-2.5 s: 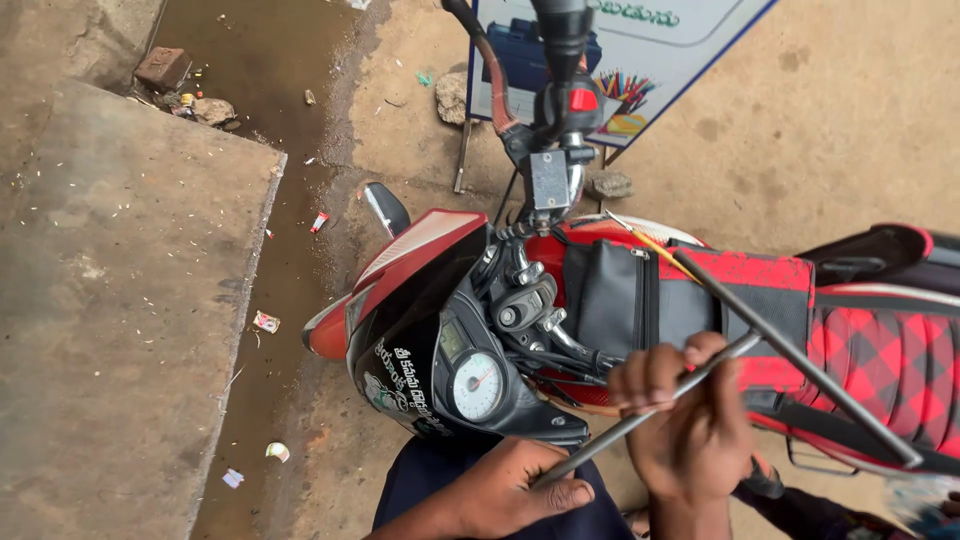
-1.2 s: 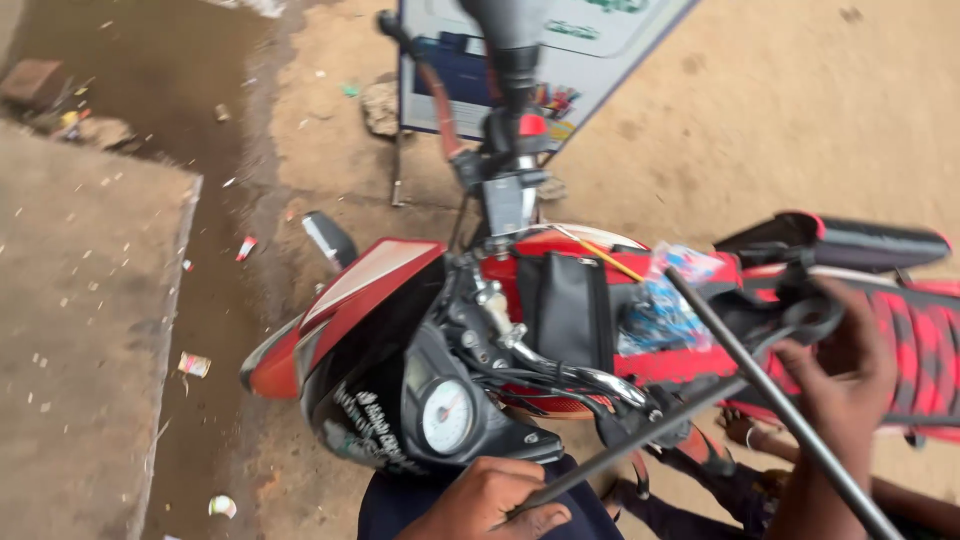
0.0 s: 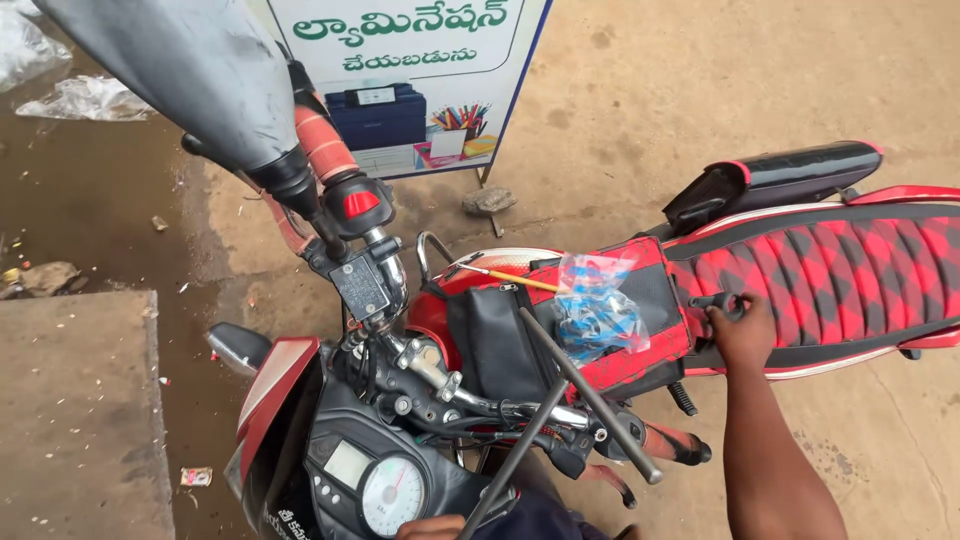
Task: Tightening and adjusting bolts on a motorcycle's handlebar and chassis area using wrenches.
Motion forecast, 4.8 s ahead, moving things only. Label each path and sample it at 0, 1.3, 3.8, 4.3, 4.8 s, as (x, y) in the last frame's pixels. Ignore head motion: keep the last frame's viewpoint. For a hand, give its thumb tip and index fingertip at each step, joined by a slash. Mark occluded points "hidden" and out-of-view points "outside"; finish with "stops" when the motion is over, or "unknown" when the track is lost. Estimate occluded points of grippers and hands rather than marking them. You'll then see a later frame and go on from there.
T-handle socket wrench: (537, 424) (542, 474) (468, 394) (475, 403) (480, 391)
black plastic ignition cover: (723, 312) (740, 325) stops
clear plastic bag with blue parts: (597, 307) (625, 336) hidden hidden hidden
left hand: (481, 539)/outside outside (500, 506)/outside (504, 513)/outside (511, 500)/(489, 530)
right hand: (708, 312)/(744, 298) (619, 382)/(631, 348) unknown

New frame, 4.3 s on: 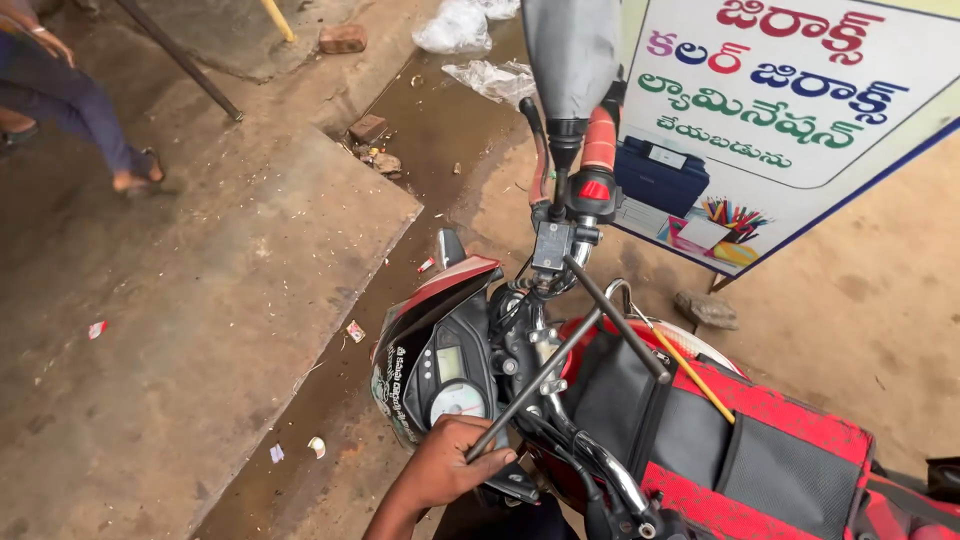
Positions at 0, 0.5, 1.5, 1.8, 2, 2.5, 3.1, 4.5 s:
T-handle socket wrench: (552, 364) (562, 362) outside outside outside outside outside (764, 505)
small metal screwdriver bit: hidden hidden outside outside outside outside outside (559, 429)
left hand: (511, 456)/(478, 460) (523, 456)/(492, 461) (691, 460)/(714, 461) (712, 448)/(719, 450) (729, 461)/(737, 454) (735, 458)/(755, 443) (746, 482)/(758, 452) (558, 433)/(566, 424)

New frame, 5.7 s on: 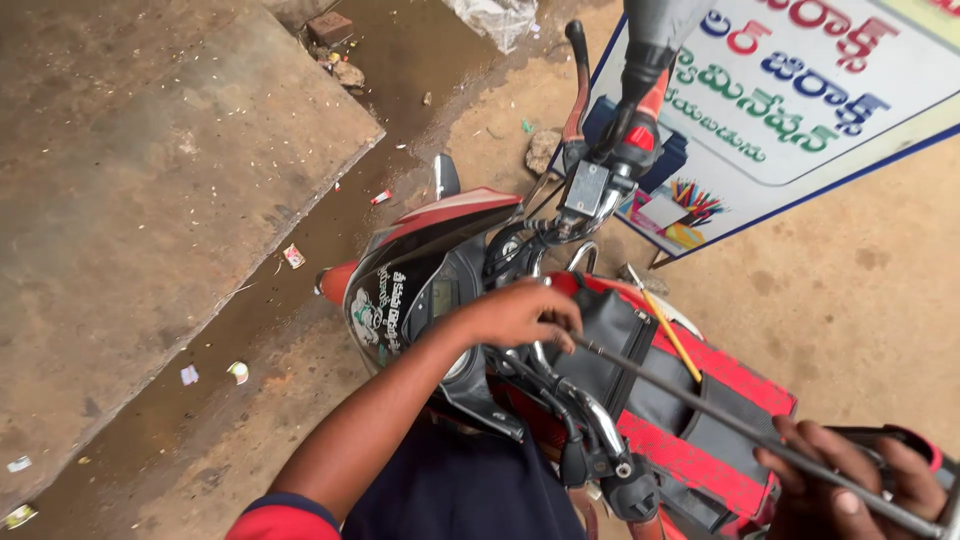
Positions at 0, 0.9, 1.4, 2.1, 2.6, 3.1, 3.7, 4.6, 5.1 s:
T-handle socket wrench: (773, 444) (776, 475) (807, 525) outside (818, 521) (829, 490) (809, 420) (858, 426) (804, 429)
small metal screwdriver bit: (574, 337) hidden hidden (719, 391) (716, 407) (716, 411) stops
left hand: (568, 349)/(574, 335) (583, 359)/(586, 365) (637, 397)/(618, 404) (719, 395)/(728, 385) (714, 404)/(727, 396) (714, 407)/(724, 400) (696, 385)/(701, 361) (682, 386)/(676, 372) (687, 376)/(678, 366)
right hand: (861, 495)/(894, 450) (846, 503)/(827, 493) outside outside outside (925, 519)/(915, 514) (813, 439)/(809, 424) (883, 500)/(869, 491) (830, 461)/(835, 460)

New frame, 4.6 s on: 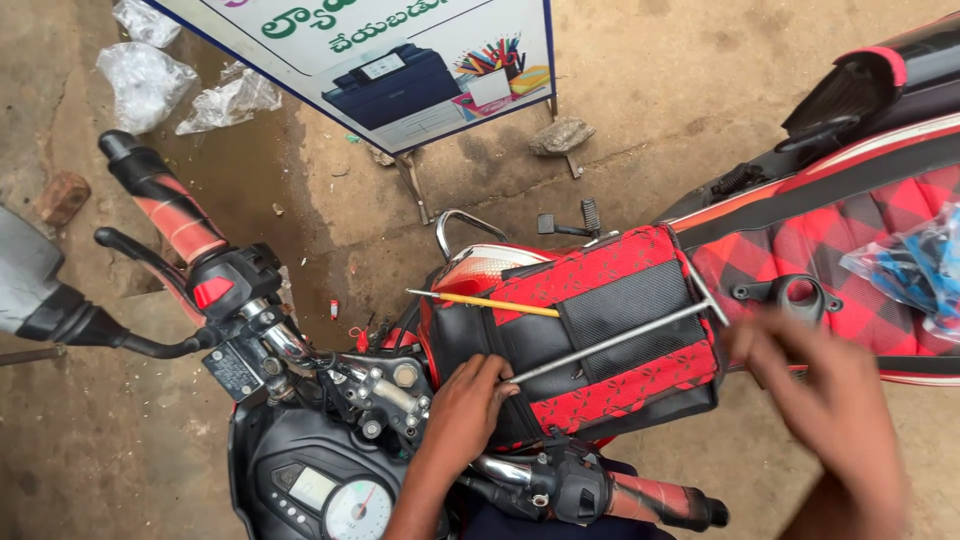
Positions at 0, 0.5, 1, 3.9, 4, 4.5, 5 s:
T-handle socket wrench: (622, 337) (611, 352) (573, 350) outside stops
motorcycle handlebar: (393, 393) (393, 393) (393, 393) hidden (417, 323) (387, 361) (392, 360)
left hand: (515, 387)/(503, 377) (507, 380)/(498, 372) (494, 383)/(490, 370) outside outside outside outside
right hand: (744, 339)/(738, 327) (695, 315)/(707, 299) (684, 307)/(696, 287) unknown

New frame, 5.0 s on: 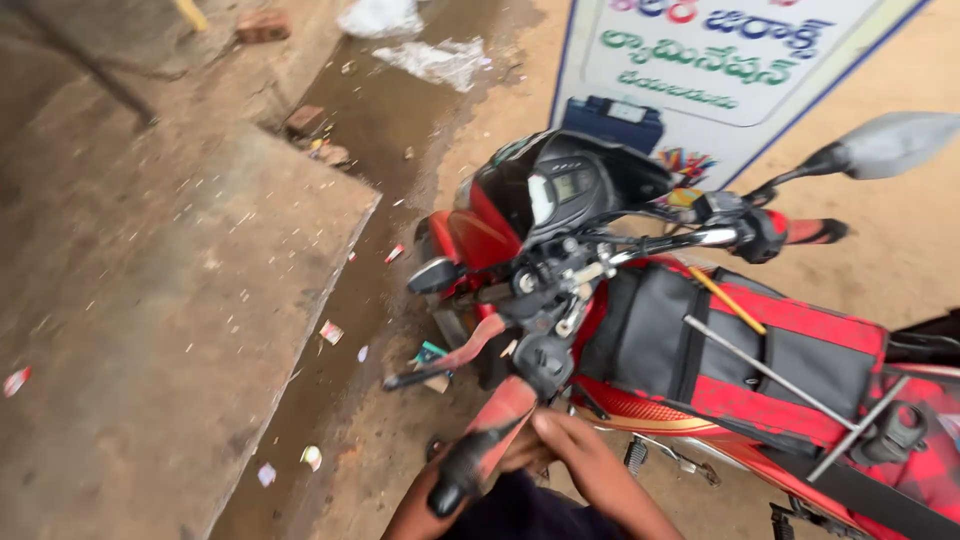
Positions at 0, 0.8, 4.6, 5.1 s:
T-handle socket wrench: (780, 380) (827, 337) hidden hidden
left hand: (478, 472)/(472, 444) (589, 438)/(588, 416) unknown
right hand: (552, 414)/(529, 431) (812, 389)/(823, 378) unknown

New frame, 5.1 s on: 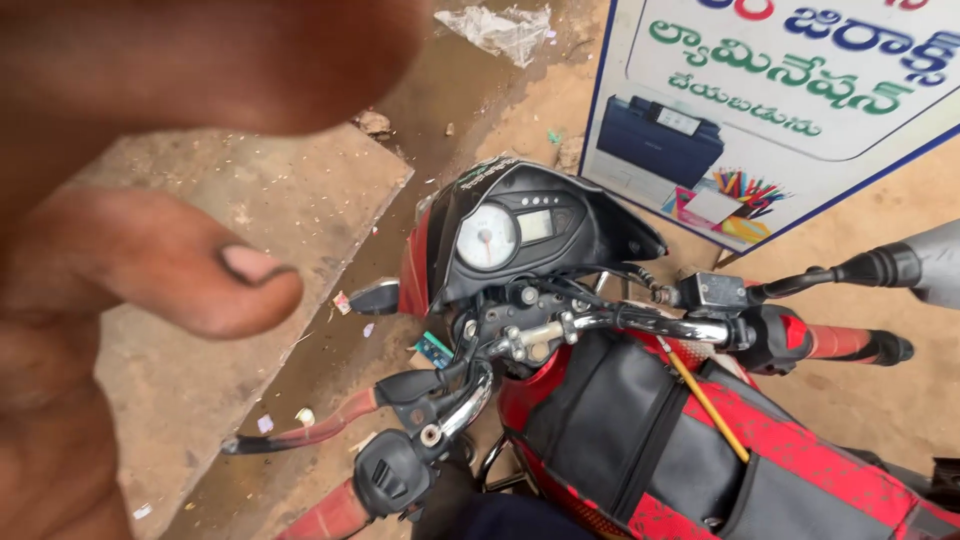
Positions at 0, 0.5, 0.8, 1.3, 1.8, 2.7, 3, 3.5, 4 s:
motorcycle handlebar: (540, 334) (540, 334) (540, 334) (531, 302) (517, 307) (500, 315) (489, 311) (476, 307) (491, 308)

